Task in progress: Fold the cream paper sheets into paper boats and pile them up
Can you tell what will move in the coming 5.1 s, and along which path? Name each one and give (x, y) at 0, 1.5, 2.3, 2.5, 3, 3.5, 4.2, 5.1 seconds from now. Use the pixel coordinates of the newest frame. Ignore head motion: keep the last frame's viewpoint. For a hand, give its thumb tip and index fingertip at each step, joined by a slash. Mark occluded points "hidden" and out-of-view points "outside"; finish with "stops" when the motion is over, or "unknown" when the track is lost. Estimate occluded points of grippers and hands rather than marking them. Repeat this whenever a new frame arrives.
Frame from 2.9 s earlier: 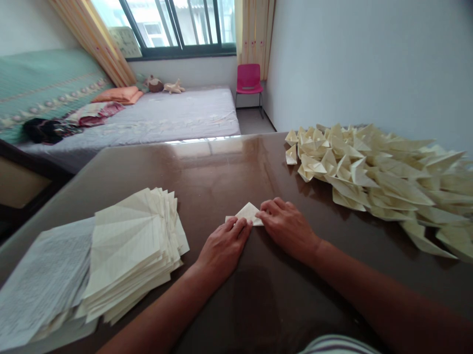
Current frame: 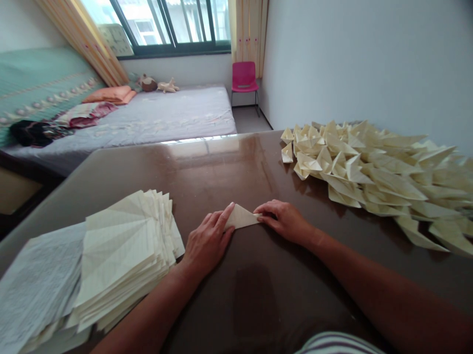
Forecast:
left hand: (231, 227)/(232, 204) (238, 235)/(244, 226) stops
right hand: (260, 217)/(255, 217) (260, 219)/(258, 218) (258, 219)/(255, 219) (258, 218)/(255, 216) (259, 221)/(252, 220) (258, 225)/(253, 224) (255, 228)/(248, 224) (258, 220)/(250, 214)

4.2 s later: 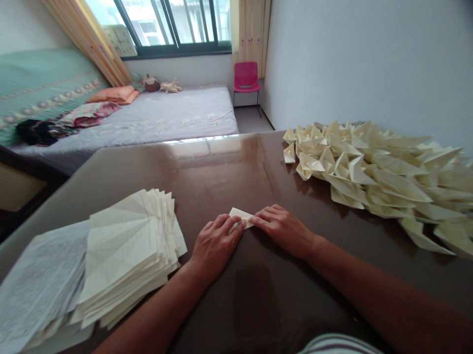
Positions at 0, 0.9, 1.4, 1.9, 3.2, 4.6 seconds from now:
folded cream paper triangle: (241, 216) (241, 216) (241, 217) (242, 218) (242, 234) (243, 215)
right hand: (257, 228)/(250, 223) (260, 220)/(252, 214) (260, 220)/(253, 214) (257, 220)/(255, 216) (257, 232)/(248, 231) (262, 215)/(256, 208)

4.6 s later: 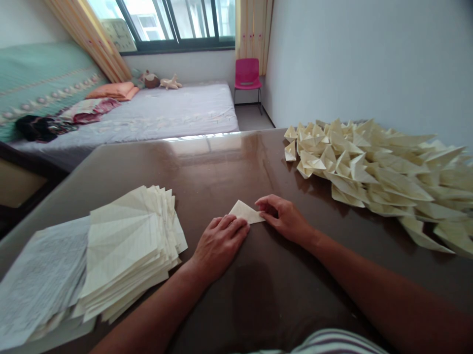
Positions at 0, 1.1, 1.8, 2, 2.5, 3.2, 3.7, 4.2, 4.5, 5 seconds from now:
folded cream paper triangle: (243, 212) (243, 213) (243, 215) (242, 214) (242, 214) (243, 217) (238, 215) (246, 199) (247, 199) (246, 203)
left hand: (245, 237)/(251, 228) (242, 236)/(250, 223) (242, 234)/(249, 223) (241, 234)/(249, 222) (241, 233)/(250, 222) (237, 226)/(242, 208) (230, 219)/(229, 198) (229, 214)/(220, 208) (226, 214)/(221, 213) (225, 212)/(226, 215)
right hand: (262, 213)/(256, 205) (264, 224)/(258, 208) (260, 216)/(258, 216) (259, 217)/(261, 216) (256, 223)/(259, 218) (258, 218)/(256, 212) (256, 217)/(252, 219) (263, 204)/(260, 209) (264, 203)/(261, 208) (263, 207)/(261, 212)

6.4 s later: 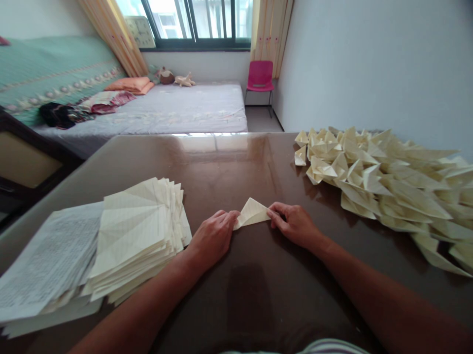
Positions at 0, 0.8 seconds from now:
left hand: (233, 225)/(241, 221) (237, 218)/(236, 207)

